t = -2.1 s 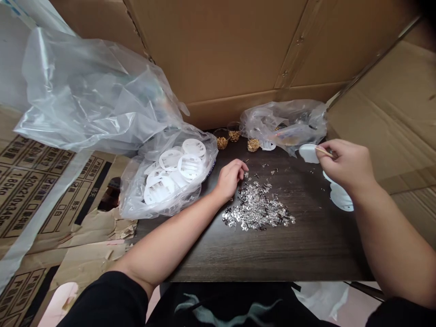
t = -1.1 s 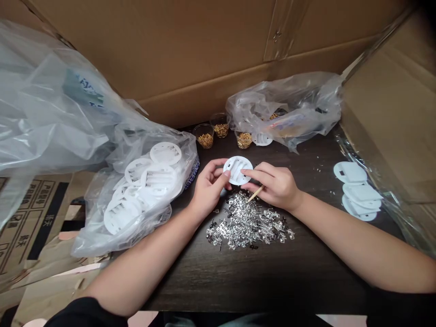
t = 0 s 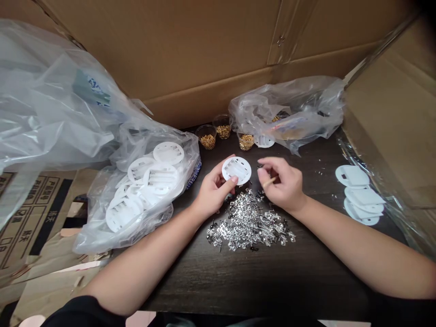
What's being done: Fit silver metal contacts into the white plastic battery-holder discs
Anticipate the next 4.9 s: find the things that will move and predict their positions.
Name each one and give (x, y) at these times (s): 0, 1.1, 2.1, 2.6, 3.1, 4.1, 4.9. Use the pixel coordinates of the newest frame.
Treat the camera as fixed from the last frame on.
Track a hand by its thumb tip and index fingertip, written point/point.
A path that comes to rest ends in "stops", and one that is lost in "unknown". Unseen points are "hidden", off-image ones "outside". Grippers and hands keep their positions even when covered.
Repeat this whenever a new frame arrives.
white plastic battery-holder disc: (236, 171) (231, 180) (224, 174) (223, 172) (232, 176) (242, 191) (250, 187)
thin wooden stick: (270, 182) (255, 164) (261, 165) (262, 162) (266, 166) (264, 190) (264, 180)
left hand: (239, 178)/(237, 158) (226, 171)/(228, 170) (228, 171)/(221, 163) (237, 175)/(225, 162) (249, 191)/(232, 165) (230, 186)/(249, 184) (253, 201)/(253, 178)
right hand: (259, 172)/(255, 163) (256, 169)/(256, 169) (256, 166)/(256, 166) (255, 165)/(252, 162) (256, 164)/(255, 158) (247, 187)/(247, 184) (249, 179)/(248, 176)

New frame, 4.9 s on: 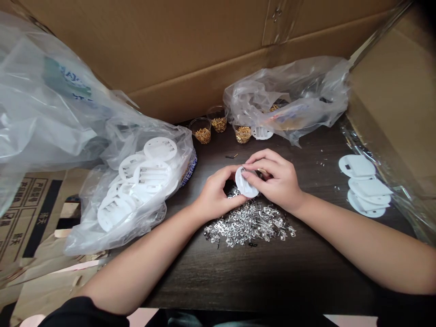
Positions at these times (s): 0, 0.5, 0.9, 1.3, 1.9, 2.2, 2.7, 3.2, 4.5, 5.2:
thin wooden stick: (260, 174) (260, 174) (260, 179) (262, 179) (264, 180) (264, 180) (265, 181) (264, 181) (271, 116) (270, 120)
right hand: (245, 173)/(244, 171) (246, 175)/(242, 171) (246, 177)/(243, 174) (246, 176)/(245, 173) (245, 178)/(245, 174) (245, 179)/(244, 176) (246, 178)/(246, 174) (246, 179)/(244, 176) (263, 86)/(266, 142) (255, 100)/(262, 149)

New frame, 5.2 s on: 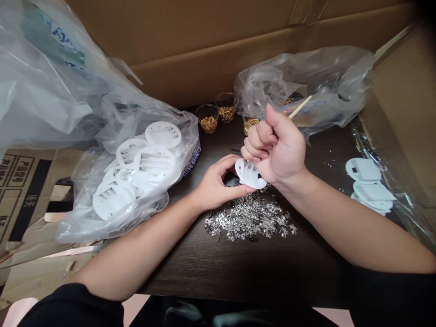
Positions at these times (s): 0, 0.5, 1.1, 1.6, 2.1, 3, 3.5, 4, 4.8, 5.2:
thin wooden stick: (296, 111) (268, 151) (259, 178) (262, 177) (261, 181) (255, 196) (256, 197) (262, 197) (274, 158) (259, 180)
right hand: (285, 85)/(278, 144) (254, 156)/(254, 156) (252, 162)/(248, 163) (253, 162)/(249, 164) (255, 163)/(253, 165) (259, 169)/(262, 176) (259, 170)/(259, 175) (256, 173)/(263, 179) (253, 160)/(251, 162) (252, 169)/(250, 170)

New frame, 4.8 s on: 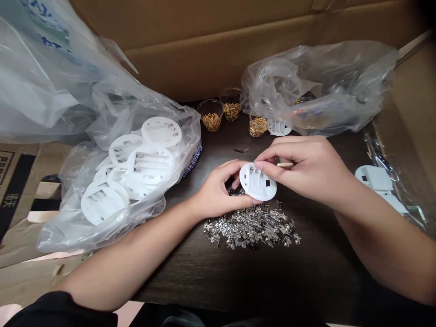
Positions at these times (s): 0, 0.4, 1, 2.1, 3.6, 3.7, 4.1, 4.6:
thin wooden stick: (284, 164) (266, 187) (256, 198) (260, 191) hidden (395, 314) (268, 182) (274, 189)
left hand: (263, 204)/(259, 171) (262, 199)/(257, 173) (263, 199)/(258, 169) stops
right hand: (260, 164)/(258, 167) (258, 174)/(255, 175) (259, 174)/(255, 173) (257, 178)/(253, 178) unknown

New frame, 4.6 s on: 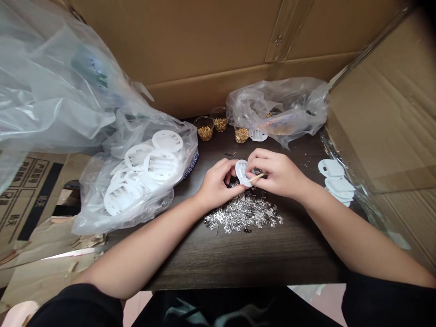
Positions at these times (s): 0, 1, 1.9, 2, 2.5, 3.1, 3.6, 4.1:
white plastic battery-holder disc: (245, 173) (245, 174) (247, 175) (248, 175) (248, 178) (249, 178) stops
thin wooden stick: (256, 178) (251, 183) (256, 182) (257, 182) (278, 165) (292, 152) (269, 169) (266, 182)
small silver metal contact: hidden hidden hidden hidden hidden (261, 151) (248, 167) (248, 170)
left hand: (248, 186)/(245, 167) (248, 185)/(245, 165) (250, 188)/(247, 168) (249, 188)/(247, 168) (251, 193)/(249, 168) (253, 197)/(249, 169) (252, 195)/(254, 167) (251, 196)/(254, 167)
right hand: (250, 175)/(247, 176) (252, 178)/(251, 181) (252, 178)/(252, 179) (252, 176)/(253, 177) (256, 159)/(252, 157) (259, 156)/(263, 150) (246, 173)/(249, 168) (249, 174)/(250, 172)

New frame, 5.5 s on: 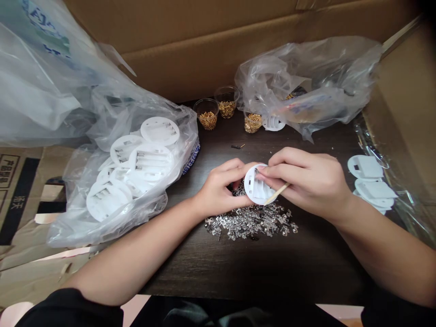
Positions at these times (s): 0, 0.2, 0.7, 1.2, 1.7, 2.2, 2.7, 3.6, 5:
thin wooden stick: (276, 194) (278, 192) (281, 193) (276, 194) (275, 194) (279, 200) (284, 197) (275, 199) (275, 174)
right hand: (262, 175)/(267, 179) (263, 175)/(265, 176) (262, 175)/(262, 174) (262, 175)/(262, 171) (262, 175)/(264, 170) (265, 176)/(267, 173) (269, 177)/(269, 174) (268, 178)/(265, 174) (256, 169)/(258, 177)

